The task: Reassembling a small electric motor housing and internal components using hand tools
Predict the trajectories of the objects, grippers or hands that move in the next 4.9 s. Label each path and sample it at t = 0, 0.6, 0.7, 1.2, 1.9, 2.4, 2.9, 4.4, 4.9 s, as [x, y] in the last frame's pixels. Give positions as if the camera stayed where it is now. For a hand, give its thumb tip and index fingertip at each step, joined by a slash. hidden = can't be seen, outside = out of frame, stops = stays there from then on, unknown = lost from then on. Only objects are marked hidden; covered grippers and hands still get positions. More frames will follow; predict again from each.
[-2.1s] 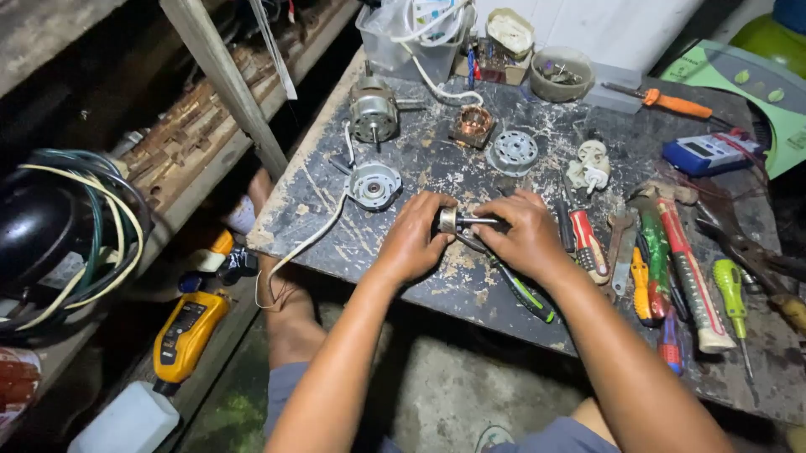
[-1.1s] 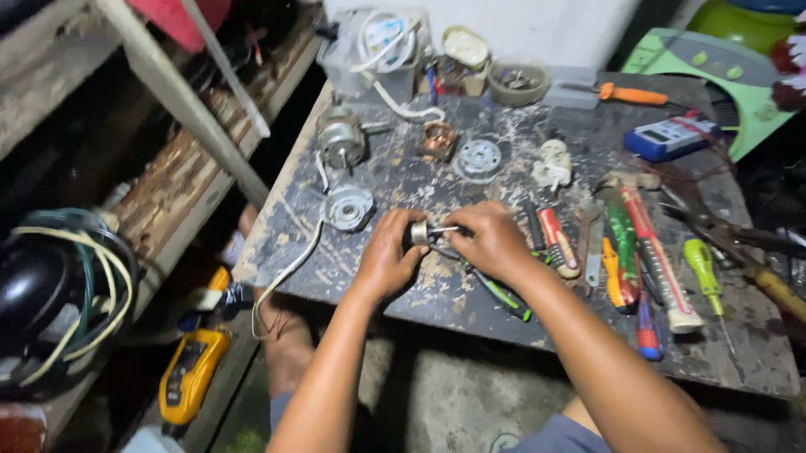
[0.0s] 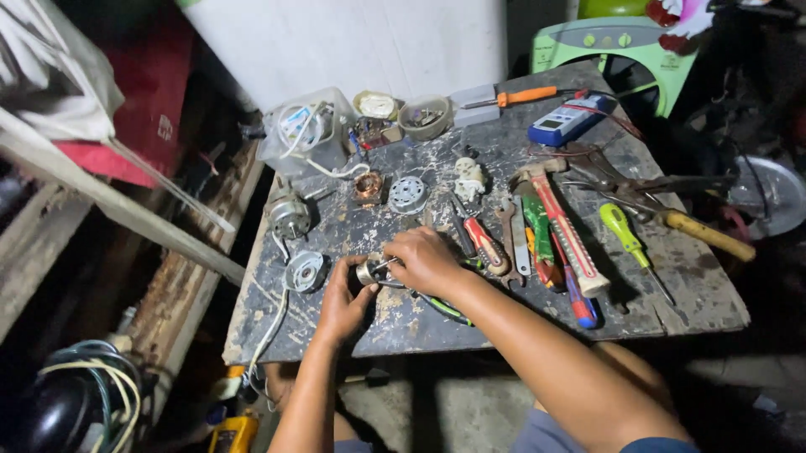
right hand: [394, 265]/[388, 259] [390, 261]/[385, 257] [388, 265]/[383, 261] [391, 271]/[385, 264] [410, 256]/[407, 250] [420, 254]/[415, 248] [407, 256]/[401, 249] [391, 257]/[384, 251] [392, 259]/[385, 251]

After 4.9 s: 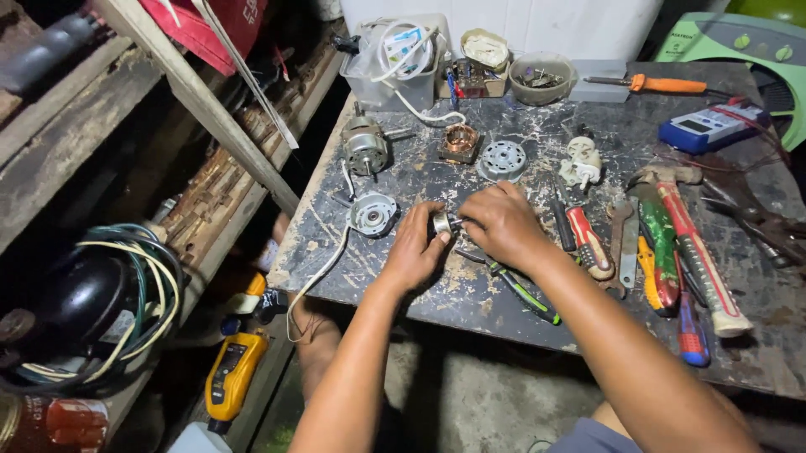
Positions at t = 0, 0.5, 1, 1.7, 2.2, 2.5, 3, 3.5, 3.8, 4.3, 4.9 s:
small dark piece of sandpaper: hidden hidden [490, 214] [495, 220] [488, 221] [507, 213] [504, 215] [507, 210] [486, 218] [492, 222] [506, 218]
right hand: [466, 227]/[461, 216] [475, 225]/[470, 213] [481, 218]/[477, 206] [484, 223]/[481, 213] [478, 223]/[473, 215] [495, 218]/[492, 206] [491, 222]/[490, 212] [493, 216]/[489, 206] [473, 222]/[467, 216] [478, 226]/[474, 217] [490, 223]/[486, 213]

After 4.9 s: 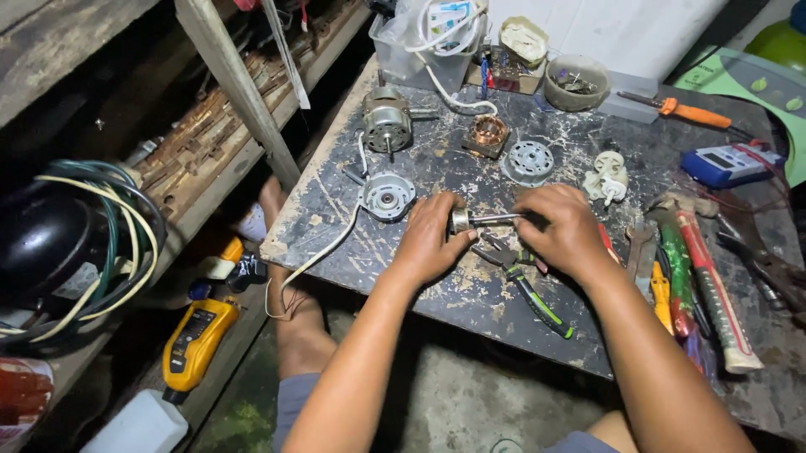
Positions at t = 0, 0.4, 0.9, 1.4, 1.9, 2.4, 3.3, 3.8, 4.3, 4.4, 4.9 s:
metal motor rotor with shaft: [463, 220] [466, 219] [466, 217] [465, 218] [474, 219] [484, 222] [475, 221] stops
red-handled paintbrush: [534, 259] [534, 259] [534, 259] [534, 259] [534, 259] [616, 200] [559, 226] [526, 237] [564, 226] [619, 213] [616, 213]
small dark piece of sandpaper: [534, 220] [517, 223] [504, 224] [494, 225] hidden hidden hidden hidden hidden hidden hidden
left hand: [473, 237]/[462, 207] [475, 235]/[469, 207] [474, 233]/[467, 206] [473, 233]/[467, 207] [472, 231]/[477, 207] [472, 227]/[479, 216] [472, 242]/[477, 216] [470, 237]/[476, 211] [471, 237]/[478, 210] [471, 236]/[477, 212] [469, 235]/[476, 204]
right hand: [516, 222]/[514, 211] [499, 226]/[501, 218] [493, 225]/[494, 215] [485, 226]/[483, 219] [566, 237]/[544, 228] [625, 196]/[629, 180] [553, 232]/[551, 220] [533, 237]/[528, 218] [565, 230]/[557, 218] [608, 217]/[601, 202] [608, 216]/[601, 201]

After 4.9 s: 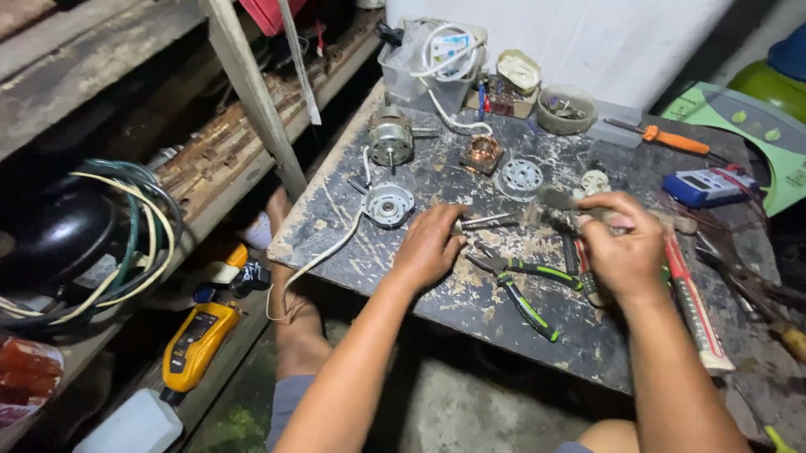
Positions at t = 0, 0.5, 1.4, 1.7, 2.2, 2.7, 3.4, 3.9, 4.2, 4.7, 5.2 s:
red-handled paintbrush: [587, 211] [545, 224] [524, 235] [575, 216] [539, 229] [523, 233] [558, 216] [521, 227] [564, 211] [504, 225] [515, 226]
left hand: [461, 240]/[468, 211] [467, 240]/[457, 213] [465, 243]/[461, 212] [463, 238]/[460, 211] [460, 230]/[456, 209] [462, 240]/[457, 210] [456, 230]/[451, 206] [458, 232]/[453, 206] [460, 237]/[455, 207] [460, 242]/[457, 212] [459, 245]/[455, 214]
right hand: [587, 222]/[580, 207] [550, 237]/[541, 224] [523, 244]/[516, 231] [571, 226]/[563, 215] [535, 238]/[527, 226] [523, 244]/[513, 231] [558, 225]/[553, 213] [521, 239]/[512, 227] [561, 222]/[557, 211] [503, 233]/[497, 223] [515, 234]/[511, 223]

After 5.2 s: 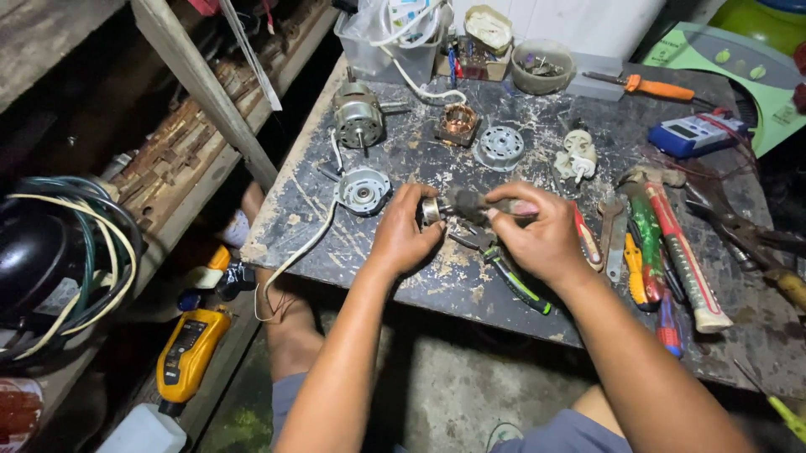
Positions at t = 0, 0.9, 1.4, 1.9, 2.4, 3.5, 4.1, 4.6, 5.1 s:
metal motor rotor with shaft: [432, 210] [435, 212] [435, 208] [438, 205] [442, 198] [446, 197] [447, 199] stops
red-handled paintbrush: [495, 206] [577, 178] [558, 218] [570, 220] [556, 226] [512, 220] [530, 198] stops
left hand: [441, 231]/[434, 199] [442, 232]/[436, 198] [446, 224]/[434, 196] [437, 191]/[431, 195] [430, 186]/[434, 195] [437, 187]/[436, 192] [442, 191]/[442, 190] stops
right hand: [496, 215]/[490, 204] [573, 189]/[570, 175] [556, 225]/[555, 210] [560, 226]/[559, 211] [545, 234]/[541, 220] [483, 227]/[486, 203] [461, 215]/[465, 202] stops

